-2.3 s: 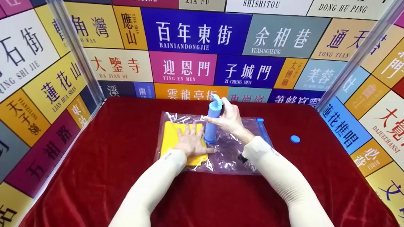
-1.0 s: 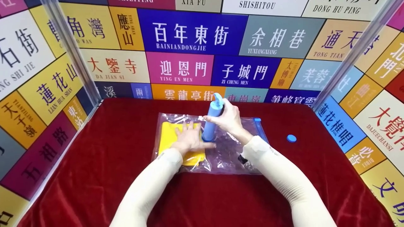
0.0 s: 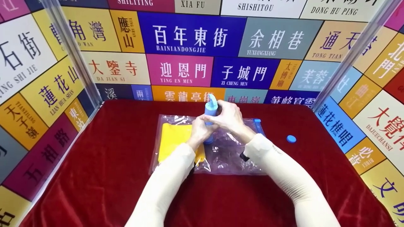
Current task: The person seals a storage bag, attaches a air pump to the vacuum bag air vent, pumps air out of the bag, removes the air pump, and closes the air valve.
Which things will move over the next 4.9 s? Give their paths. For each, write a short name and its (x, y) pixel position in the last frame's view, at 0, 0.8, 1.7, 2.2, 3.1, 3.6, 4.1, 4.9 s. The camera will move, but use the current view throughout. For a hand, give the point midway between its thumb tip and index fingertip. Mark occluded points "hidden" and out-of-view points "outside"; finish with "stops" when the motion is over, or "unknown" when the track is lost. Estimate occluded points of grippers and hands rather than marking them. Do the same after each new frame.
right hand: (212, 111) (211, 96) (214, 98) (221, 86) (229, 63) (229, 55) (224, 61) (213, 98)

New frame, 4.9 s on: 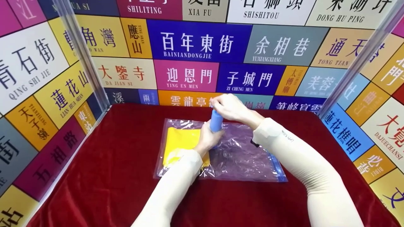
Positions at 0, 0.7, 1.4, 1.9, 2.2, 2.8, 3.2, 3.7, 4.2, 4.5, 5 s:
right hand: (218, 103) (218, 102) (225, 88) (233, 71) (234, 63) (233, 64) (222, 83) (217, 102) (218, 102) (223, 91) (229, 70)

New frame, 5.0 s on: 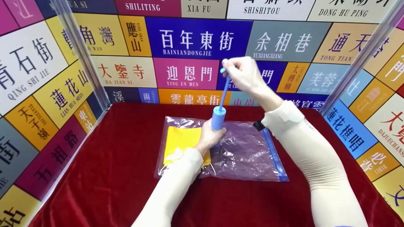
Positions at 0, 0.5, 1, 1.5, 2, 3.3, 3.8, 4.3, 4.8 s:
right hand: (228, 67) (233, 56) (225, 75) (222, 95) (220, 99) (245, 58) (234, 65) (225, 84) (223, 98)

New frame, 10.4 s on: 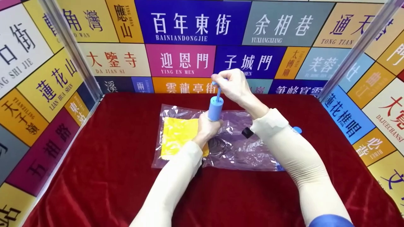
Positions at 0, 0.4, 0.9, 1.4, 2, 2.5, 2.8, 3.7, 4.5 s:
right hand: (220, 80) (217, 83) (217, 91) (217, 87) (213, 89) (213, 100) (214, 102) (215, 105) (213, 109)

